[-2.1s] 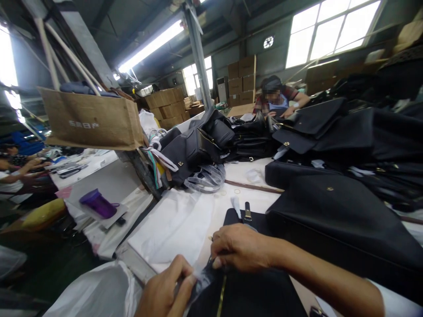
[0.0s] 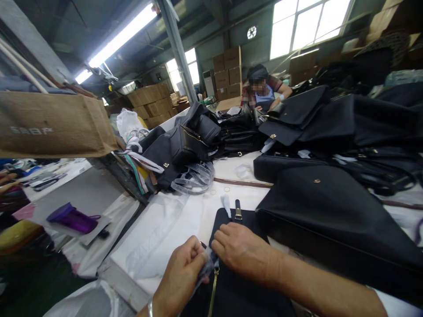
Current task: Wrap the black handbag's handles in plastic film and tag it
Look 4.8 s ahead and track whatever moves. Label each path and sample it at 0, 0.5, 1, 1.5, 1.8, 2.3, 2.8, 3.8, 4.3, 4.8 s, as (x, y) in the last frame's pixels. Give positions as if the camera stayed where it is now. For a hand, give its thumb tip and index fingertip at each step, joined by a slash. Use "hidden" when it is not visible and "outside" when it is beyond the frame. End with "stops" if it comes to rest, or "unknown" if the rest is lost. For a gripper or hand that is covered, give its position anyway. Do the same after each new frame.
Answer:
black handbag with gold zipper: (238, 284) (239, 278) (242, 276) (243, 276) (243, 277) (243, 279) (243, 279) (246, 290) stops
clear plastic film sleeve: (208, 261) (210, 255) (215, 252) (217, 252) (217, 250) (217, 250) (222, 247) (232, 244) (233, 254) (228, 263)
left hand: (208, 251)/(204, 260) (204, 245)/(202, 258) (212, 242)/(210, 253) (214, 243)/(211, 252) (216, 240)/(213, 249) (216, 243)/(212, 251) (218, 241)/(216, 248) (229, 248)/(228, 252) (231, 249)/(230, 256) (226, 257)/(221, 257)
right hand: (218, 250)/(220, 252) (228, 253)/(226, 243) (235, 249)/(229, 239) (232, 234)/(224, 232) (226, 247)/(224, 245) (226, 246)/(221, 246) (245, 242)/(242, 244) (242, 255)/(242, 256) (240, 255)/(239, 257) (251, 255)/(251, 260)

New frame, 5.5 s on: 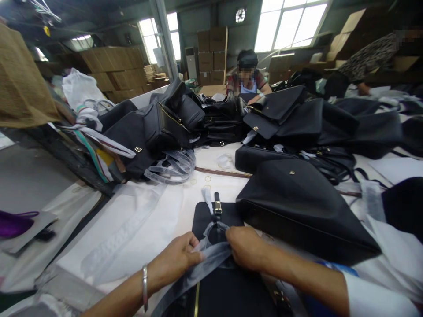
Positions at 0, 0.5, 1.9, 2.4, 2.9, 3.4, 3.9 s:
black handbag with gold zipper: (223, 280) (221, 266) (223, 275) (223, 280) (226, 282) (225, 294) (225, 292)
clear plastic film sleeve: (210, 258) (206, 256) (194, 264) (192, 268) (197, 262) (191, 262) (201, 249)
left hand: (204, 256)/(198, 251) (198, 264)/(197, 254) unknown
right hand: (236, 250)/(231, 246) (218, 233)/(217, 233) (217, 248)/(215, 250) (215, 246)/(214, 247) (231, 240)/(225, 236) (234, 260)/(221, 245) (236, 246)/(238, 248)

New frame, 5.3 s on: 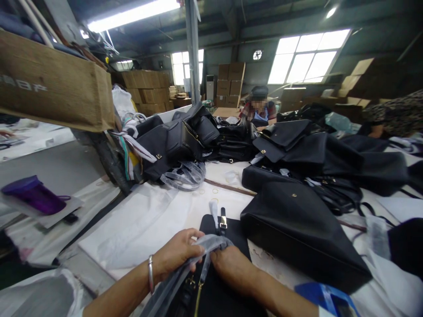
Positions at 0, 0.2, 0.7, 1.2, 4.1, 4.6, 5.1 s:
black handbag with gold zipper: (221, 284) (219, 286) (220, 288) (207, 316) hidden outside outside
clear plastic film sleeve: (204, 245) (204, 245) (198, 251) (200, 207) (235, 237) stops
left hand: (205, 251)/(206, 241) (205, 251)/(205, 236) (177, 294)/(187, 282) (188, 224)/(179, 236) unknown
right hand: (213, 260)/(206, 260) (216, 262)/(210, 262) (229, 230)/(217, 220) outside/(177, 285) outside outside unknown

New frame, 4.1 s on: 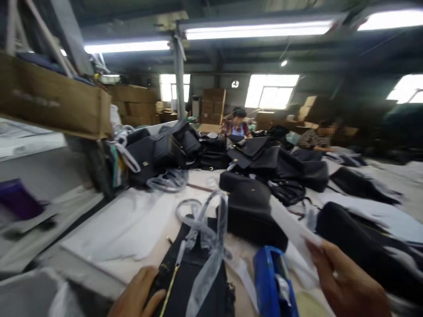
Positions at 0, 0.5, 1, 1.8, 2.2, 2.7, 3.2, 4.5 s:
black handbag with gold zipper: hidden (166, 279) (153, 263) (156, 253) stops
white wrapping paper sheet: (297, 236) (186, 296) (172, 292) (140, 284) (150, 280) (150, 277) (150, 277) (161, 276)
right hand: (309, 258)/(305, 242) outside/(197, 302) unknown

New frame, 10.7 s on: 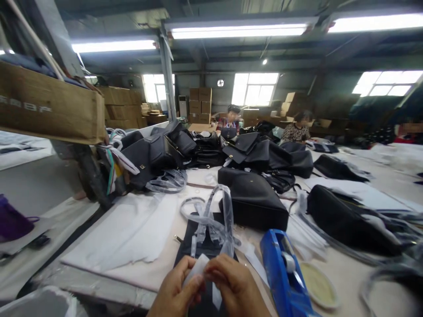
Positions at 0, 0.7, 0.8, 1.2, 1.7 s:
white wrapping paper sheet: (198, 273) (194, 267) (194, 265) (190, 262) (191, 269)
right hand: (213, 274)/(208, 283) (210, 264)/(205, 244) (208, 262)/(207, 246) (199, 257)/(195, 252) (193, 259)/(190, 262)

